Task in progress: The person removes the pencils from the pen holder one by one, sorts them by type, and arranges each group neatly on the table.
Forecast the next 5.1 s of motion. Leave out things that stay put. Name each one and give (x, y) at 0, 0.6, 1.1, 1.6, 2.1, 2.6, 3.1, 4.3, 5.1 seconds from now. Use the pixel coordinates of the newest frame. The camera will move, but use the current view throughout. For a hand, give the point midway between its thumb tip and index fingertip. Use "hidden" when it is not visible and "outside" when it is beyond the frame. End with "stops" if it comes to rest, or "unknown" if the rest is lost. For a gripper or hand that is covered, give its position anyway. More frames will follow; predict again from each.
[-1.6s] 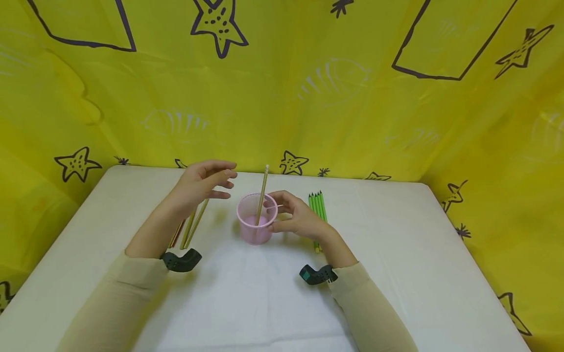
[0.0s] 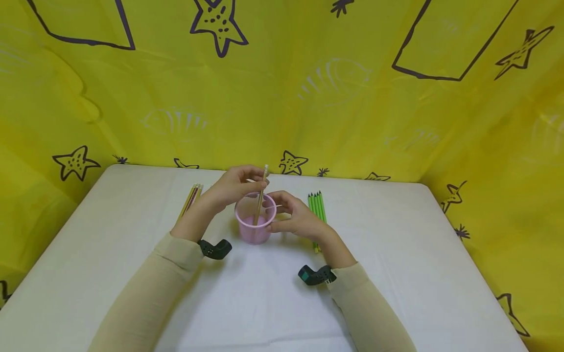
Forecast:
gold pencil with white eraser: (260, 198) (259, 196) (257, 192) (255, 189) (254, 187) (246, 180) (229, 174) (208, 193) (209, 202)
left hand: (270, 182) (267, 178) (262, 171) (261, 166) (258, 165) (250, 157) (229, 146) (211, 167) (217, 178)

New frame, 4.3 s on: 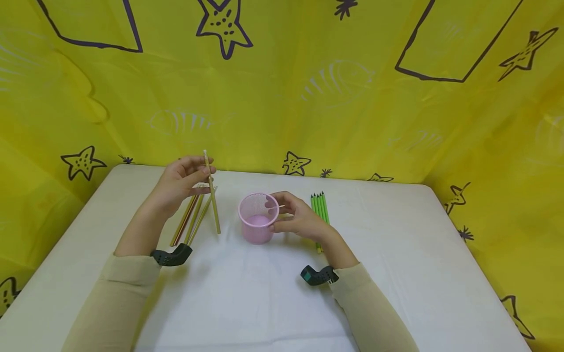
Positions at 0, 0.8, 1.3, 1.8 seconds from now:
gold pencil with white eraser: (212, 193) (213, 201) (217, 207) (218, 210)
left hand: (215, 167) (222, 178) (228, 182) (231, 186)

